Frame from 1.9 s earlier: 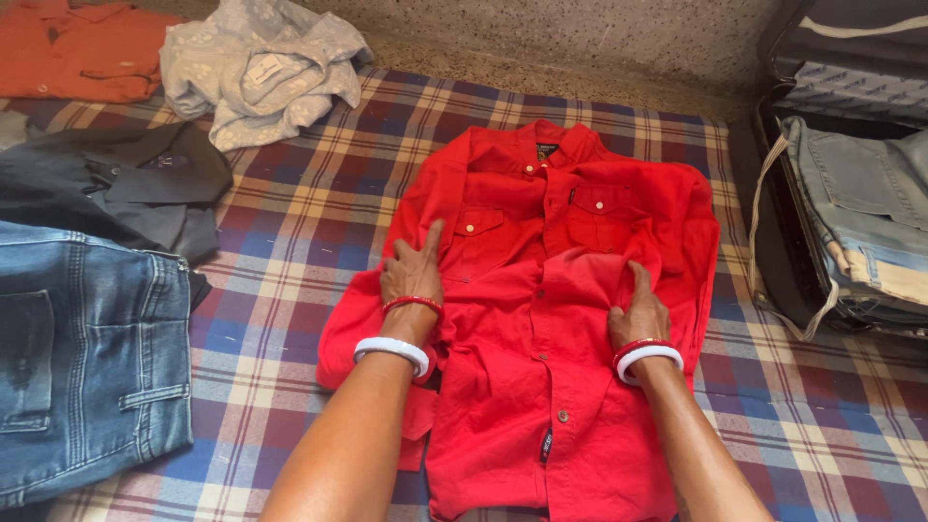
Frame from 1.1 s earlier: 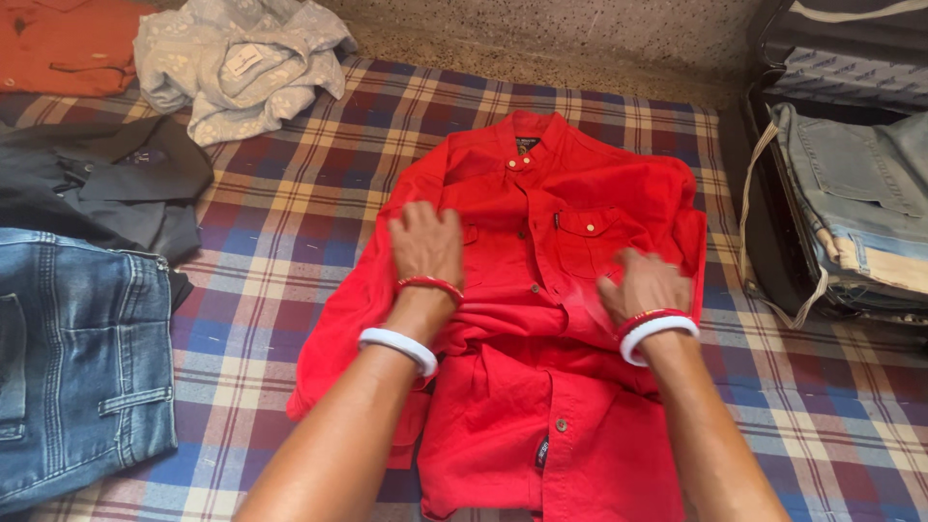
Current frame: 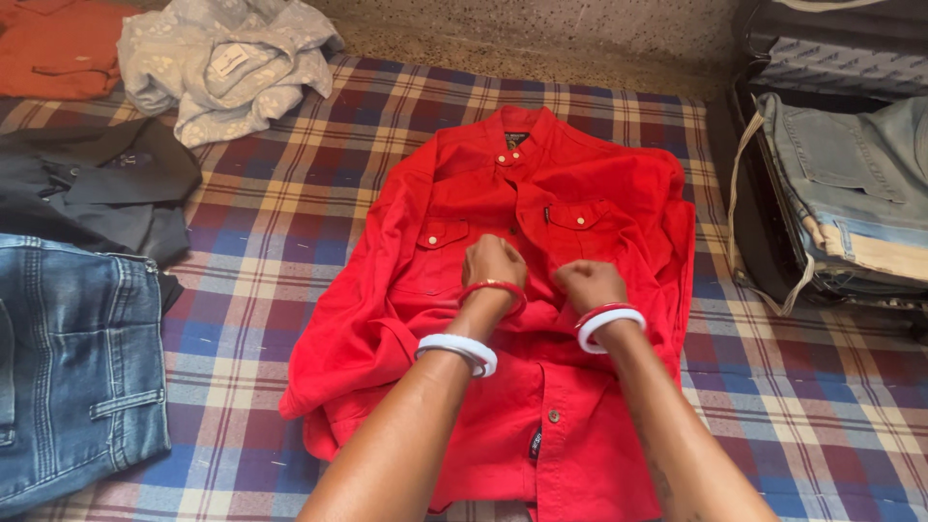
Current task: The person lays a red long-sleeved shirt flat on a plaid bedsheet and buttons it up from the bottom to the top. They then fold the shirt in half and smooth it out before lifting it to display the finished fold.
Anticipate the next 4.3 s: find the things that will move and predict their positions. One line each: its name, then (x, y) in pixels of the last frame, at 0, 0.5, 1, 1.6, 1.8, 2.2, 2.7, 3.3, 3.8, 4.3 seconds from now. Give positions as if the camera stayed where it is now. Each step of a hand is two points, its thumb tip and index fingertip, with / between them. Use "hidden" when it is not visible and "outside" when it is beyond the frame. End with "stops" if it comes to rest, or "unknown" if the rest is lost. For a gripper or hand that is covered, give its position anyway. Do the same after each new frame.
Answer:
left hand: (511, 260)/(518, 265) (521, 271)/(516, 268) (527, 264)/(527, 263) (519, 265)/(523, 260) (526, 263)/(524, 265) (519, 260)/(518, 259) (502, 271)/(492, 241) (420, 259)/(429, 243) (422, 282)/(417, 274) (519, 289)/(513, 279)
right hand: (559, 271)/(564, 281) (562, 275)/(561, 282) (543, 268)/(543, 271) (540, 267)/(537, 273) (536, 270)/(535, 274) (537, 269)/(535, 275) (553, 273)/(564, 274) (624, 295)/(616, 252) (634, 314)/(642, 310) (528, 303)/(547, 287)

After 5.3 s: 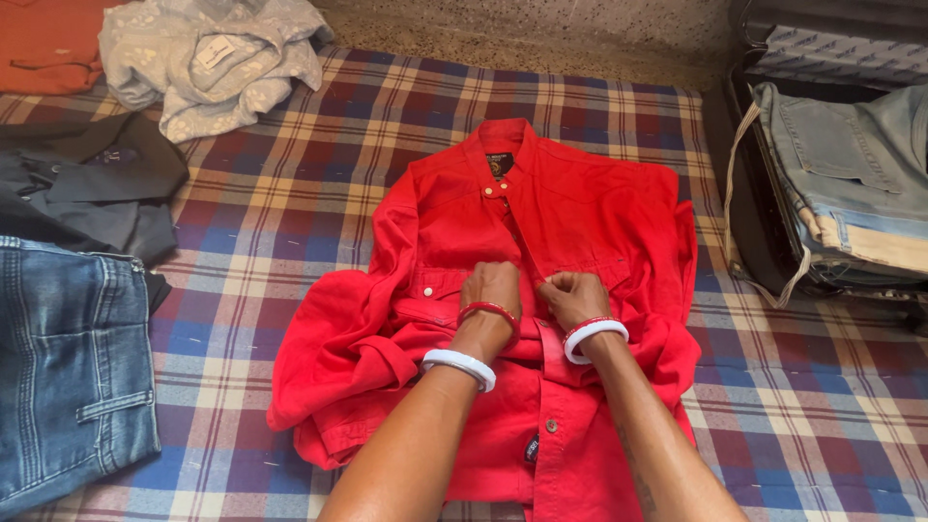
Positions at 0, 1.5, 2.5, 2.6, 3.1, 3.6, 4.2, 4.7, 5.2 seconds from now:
left hand: (508, 293)/(508, 285) (518, 275)/(515, 274) (446, 265)/(449, 222) (429, 261)/(429, 205) (420, 262)/(422, 230) (429, 286)/(416, 246) (482, 276)/(473, 272) (489, 284)/(487, 274) (481, 285)/(485, 280)
right hand: (544, 286)/(543, 296) (527, 285)/(528, 290) (569, 279)/(608, 243) (579, 276)/(622, 237) (615, 284)/(621, 253) (630, 295)/(640, 282) (553, 275)/(559, 284) (521, 295)/(525, 280) (541, 276)/(540, 275)

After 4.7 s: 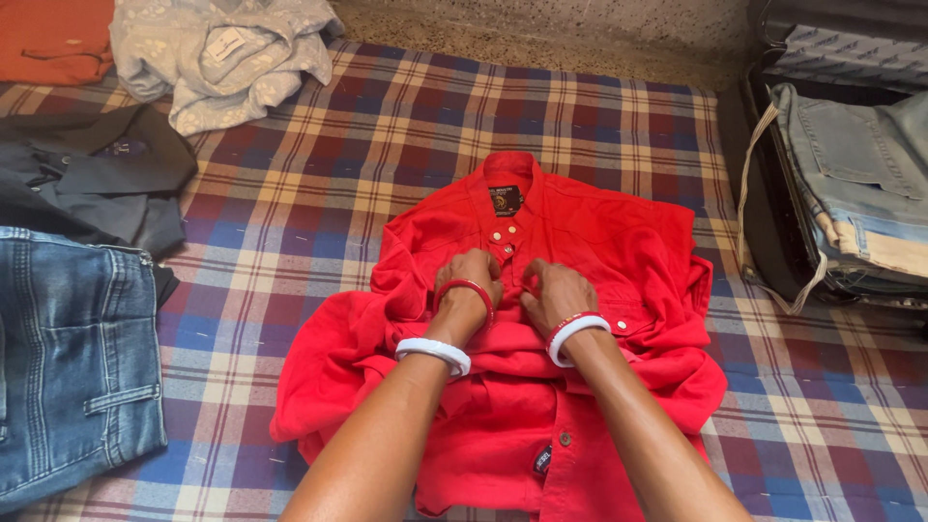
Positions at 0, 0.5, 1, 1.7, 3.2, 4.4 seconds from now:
left hand: (494, 282)/(493, 271) (486, 283)/(491, 278) (505, 289)/(499, 287) (499, 289)/(495, 279) (517, 269)/(519, 271) (482, 260)/(473, 232)
right hand: (527, 294)/(531, 279) (548, 274)/(547, 273) (537, 276)/(539, 273) (546, 274)/(546, 276) (533, 275)/(530, 279) (532, 259)/(545, 247)

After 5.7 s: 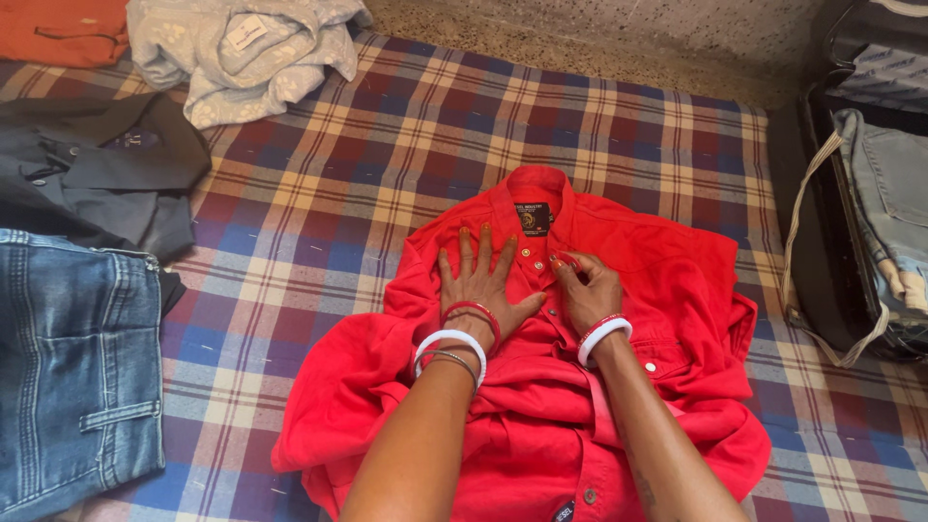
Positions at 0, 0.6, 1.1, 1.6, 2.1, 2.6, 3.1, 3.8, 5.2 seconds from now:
right hand: (556, 263)/(557, 258) (552, 261)/(551, 251) (545, 248)/(541, 234) (547, 251)/(544, 238) (552, 250)/(545, 238) (538, 248)/(543, 247) (534, 252)/(538, 249) (527, 258)/(524, 258) (529, 258)/(527, 256)

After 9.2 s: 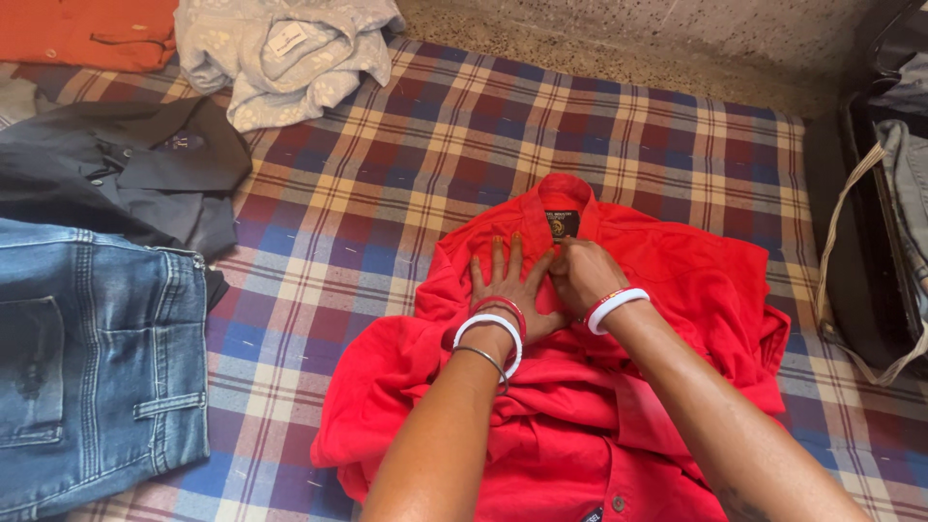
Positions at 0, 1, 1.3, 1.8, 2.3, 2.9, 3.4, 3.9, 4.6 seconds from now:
right hand: (559, 268)/(561, 271) (566, 262)/(561, 251) (559, 273)/(554, 269) (565, 287)/(559, 274) (559, 286)/(557, 280) (566, 285)/(578, 243) (582, 276)/(584, 262) (569, 278)/(578, 268) (566, 286)/(566, 272)

